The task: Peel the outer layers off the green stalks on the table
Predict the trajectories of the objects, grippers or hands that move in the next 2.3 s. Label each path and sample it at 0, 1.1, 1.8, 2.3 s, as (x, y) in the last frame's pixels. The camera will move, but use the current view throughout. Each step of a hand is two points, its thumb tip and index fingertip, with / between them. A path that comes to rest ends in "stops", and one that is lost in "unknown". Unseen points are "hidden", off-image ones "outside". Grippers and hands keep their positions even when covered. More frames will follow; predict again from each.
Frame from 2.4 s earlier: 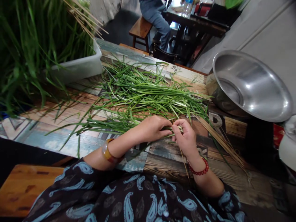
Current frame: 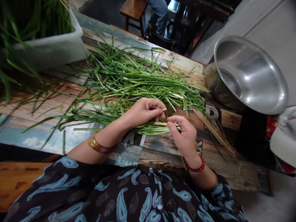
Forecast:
single green stalk: (164, 110) (169, 114) stops
right hand: (168, 124)/(168, 121) (174, 120)/(173, 114) (170, 122)/(169, 113) (170, 122)/(168, 113)

